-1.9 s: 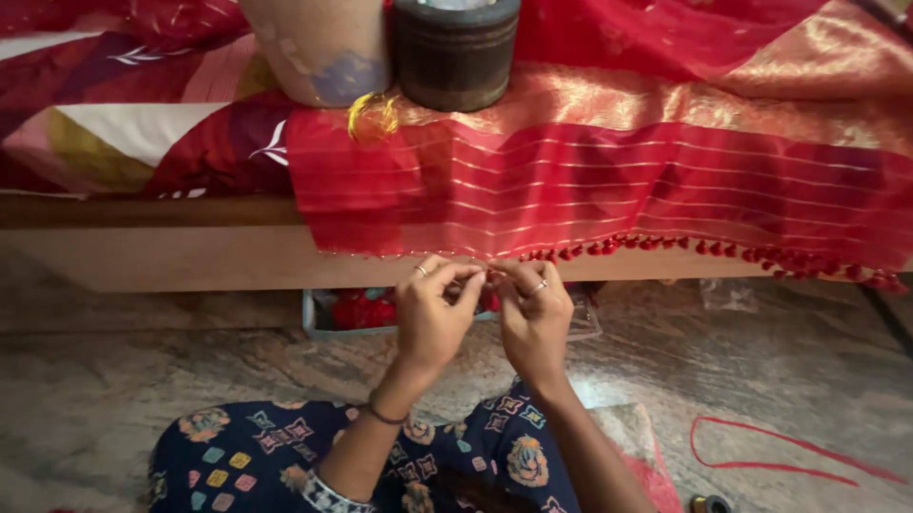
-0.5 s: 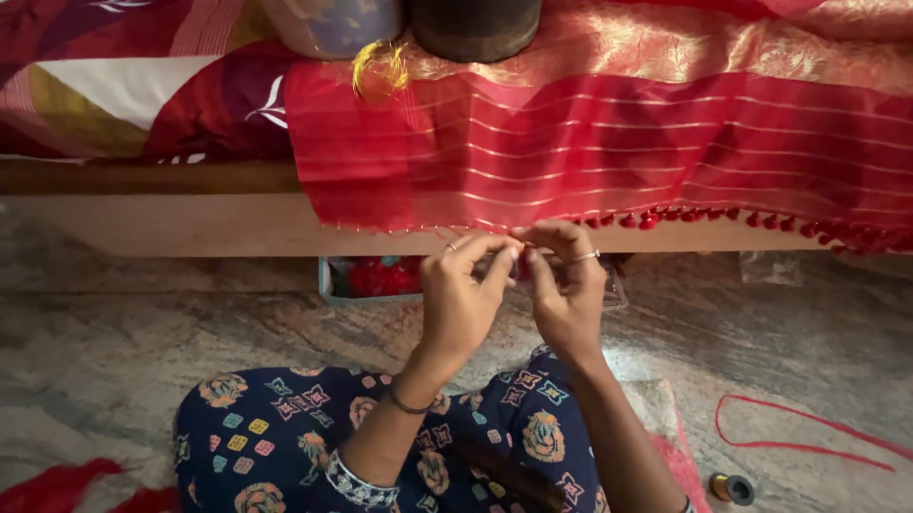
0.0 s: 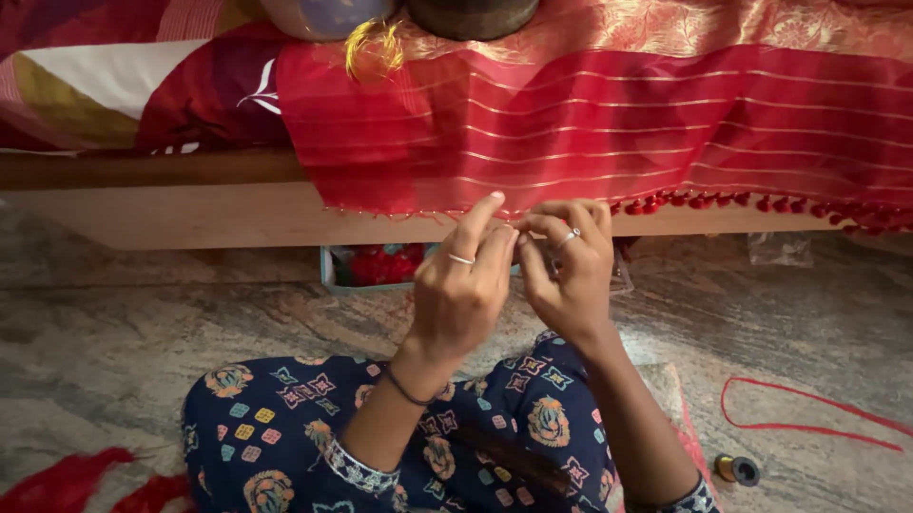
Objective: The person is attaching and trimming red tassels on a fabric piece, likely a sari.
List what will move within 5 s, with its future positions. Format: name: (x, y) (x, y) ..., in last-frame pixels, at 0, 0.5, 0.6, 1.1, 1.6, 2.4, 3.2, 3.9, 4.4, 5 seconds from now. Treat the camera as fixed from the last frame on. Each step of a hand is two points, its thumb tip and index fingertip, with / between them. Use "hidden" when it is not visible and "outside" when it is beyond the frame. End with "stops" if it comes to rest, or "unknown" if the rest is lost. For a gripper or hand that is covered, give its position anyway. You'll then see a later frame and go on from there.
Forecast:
large black-handled scissors: hidden hidden hidden hidden hidden hidden (607, 509) (573, 358) (561, 350) (637, 333)
short red tassel tuft: hidden hidden hidden (501, 260) (510, 256) hidden (505, 243) hidden hidden (489, 246)
left hand: (511, 235)/(502, 223) (502, 232)/(495, 229) (506, 231)/(498, 225) (496, 224)/(492, 223) (486, 218)/(504, 227) (491, 232)/(503, 213) (480, 240)/(484, 242) (477, 246)/(478, 248) (473, 242)/(471, 243) (493, 220)/(500, 219)
right hand: (527, 235)/(522, 222) (517, 235)/(521, 216) (518, 233)/(516, 217) (516, 239)/(515, 229) (541, 222)/(539, 221) (528, 247)/(533, 240) outside (608, 425)/(607, 436) (586, 411)/(590, 427) (647, 398)/(668, 400)

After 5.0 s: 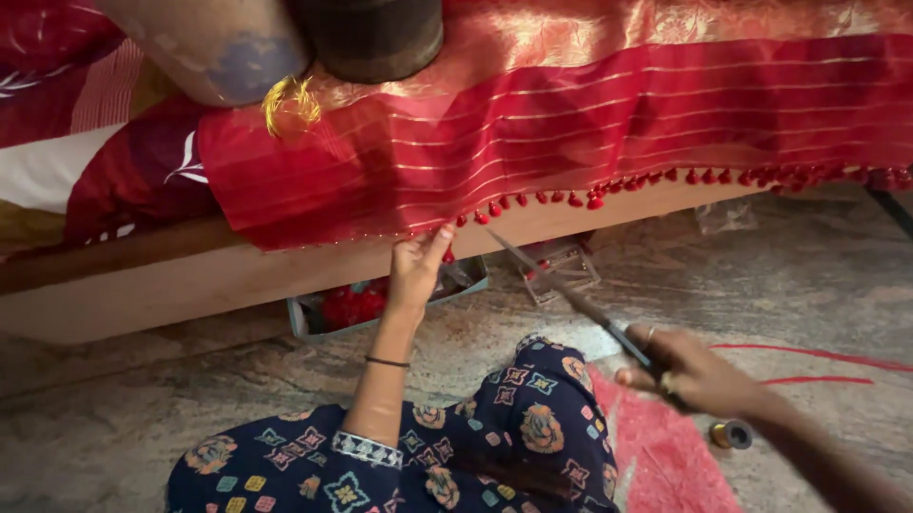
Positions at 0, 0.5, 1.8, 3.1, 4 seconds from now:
large black-handled scissors: (592, 313) (585, 293) (563, 280) outside hidden
short red tassel tuft: (448, 255) (446, 283) (456, 268) (433, 313) (665, 477)
left hand: (446, 230)/(455, 227) (443, 261)/(460, 262) (452, 262)/(464, 268) (415, 297)/(425, 293) (443, 263)/(445, 239)
right hand: (617, 373)/(639, 372) (609, 354)/(620, 302) (586, 333)/(620, 301) (453, 352)/(461, 339) (662, 493)/(683, 508)

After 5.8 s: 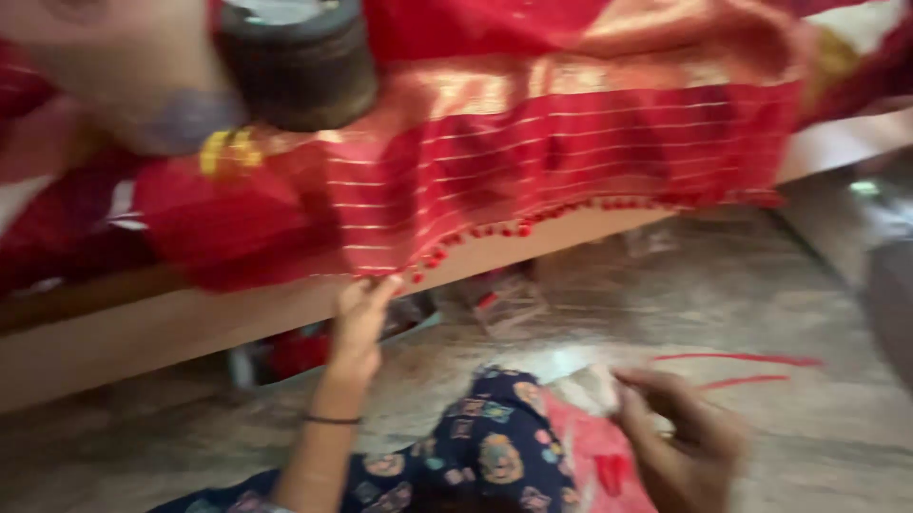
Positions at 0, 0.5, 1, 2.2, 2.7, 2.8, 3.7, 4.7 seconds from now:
long red thread bundle: hidden hidden hidden outside outside outside (535, 436) (345, 352)
left hand: (396, 277)/(399, 277) (384, 282)/(389, 282) (354, 291)/(362, 287) (556, 468)/(567, 453) outside (624, 511)/outside (538, 502)/(529, 436) (333, 310)/(399, 284)

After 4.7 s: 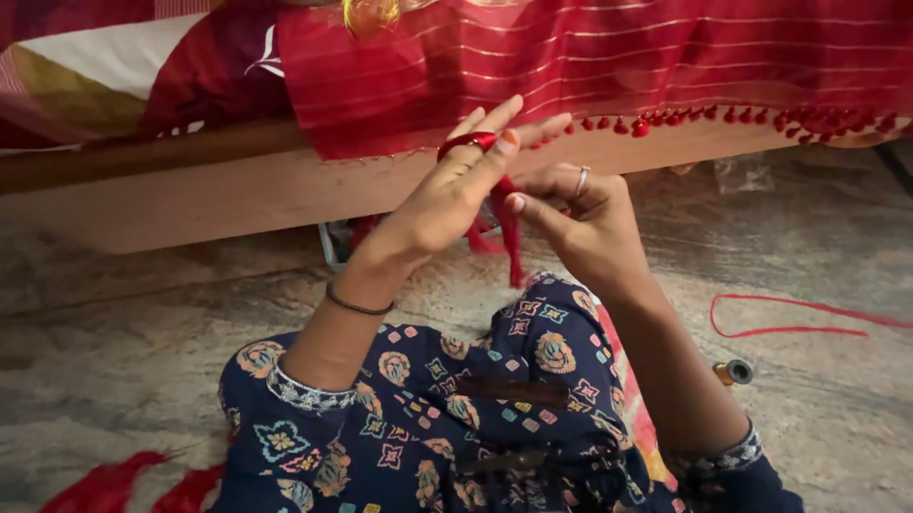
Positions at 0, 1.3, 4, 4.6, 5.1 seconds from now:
long red thread bundle: (499, 192) (491, 229) (465, 276) (456, 253) (207, 417)
thin red thread strand: hidden (515, 213) (805, 379) (820, 366) (820, 366)
left hand: (509, 137)/(561, 128) (445, 102)/(497, 138) (385, 215)/(420, 206) (463, 203)/(485, 209) outside/(32, 409)
right hand: (513, 203)/(509, 192) (604, 286)/(567, 305) (746, 399)/(751, 400) (473, 296)/(464, 287) (445, 396)/(442, 405)

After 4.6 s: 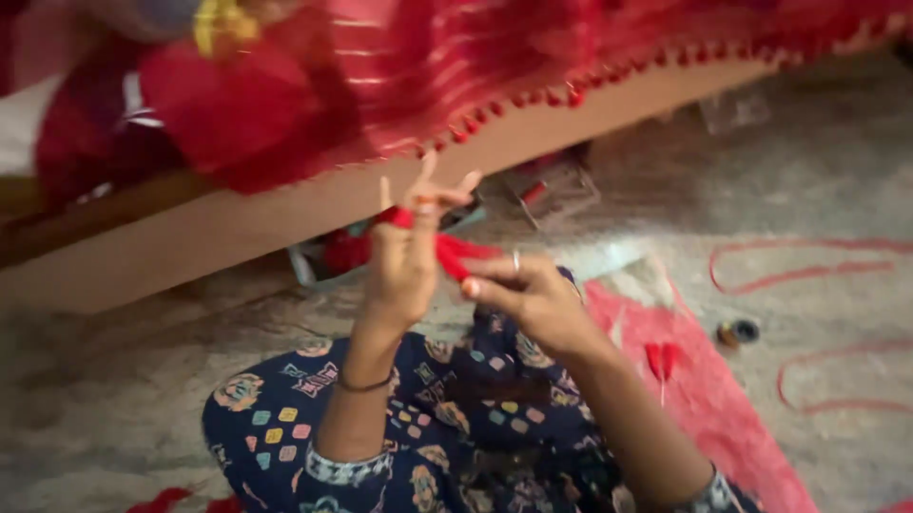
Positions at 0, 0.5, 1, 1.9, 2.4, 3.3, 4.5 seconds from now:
long red thread bundle: (445, 251) (235, 434) (393, 380) (387, 409) (424, 397) (407, 409) (391, 417)
left hand: (437, 200)/(467, 201) (42, 471)/(82, 440) (319, 378)/(306, 362) (543, 341)/(543, 336) (569, 369)/(549, 359) (562, 353)/(558, 342) (537, 320)/(537, 313)
right hand: (473, 291)/(462, 281) (466, 388)/(464, 398) (491, 375)/(489, 370) (534, 357)/(539, 360) (565, 365)/(557, 363) (711, 344)/(712, 342) (742, 351)/(760, 340)

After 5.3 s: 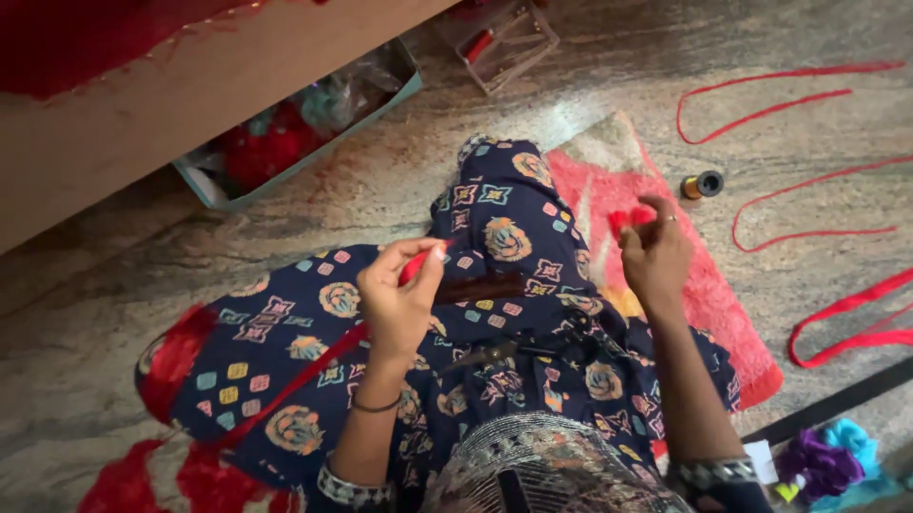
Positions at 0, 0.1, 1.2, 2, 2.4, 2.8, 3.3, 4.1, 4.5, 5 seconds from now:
long red thread bundle: (300, 382) (287, 394) (243, 428) (246, 433) (243, 438) (252, 432) (221, 462) (240, 438) (233, 445) (251, 431)
sewing needle: hidden hidden (440, 239) (390, 249) (413, 286) (409, 283) (424, 299) (433, 285) (440, 295) hidden
left hand: (435, 251)/(435, 245) (435, 248)/(436, 247) (386, 248)/(387, 239) (358, 242)/(372, 238) (373, 243)/(381, 248) (326, 237)/(372, 243) (414, 295)/(382, 264) (391, 245)/(396, 251) (429, 288)/(392, 261) (408, 253)/(395, 268)
right hand: (632, 228)/(647, 210) (599, 221)/(593, 195) (429, 238)/(443, 241) (410, 265)/(409, 263) (391, 253)/(376, 229) (395, 241)/(398, 240) (400, 253)/(399, 257) (410, 246)/(409, 242) (416, 255)/(412, 255) (432, 253)/(424, 256)

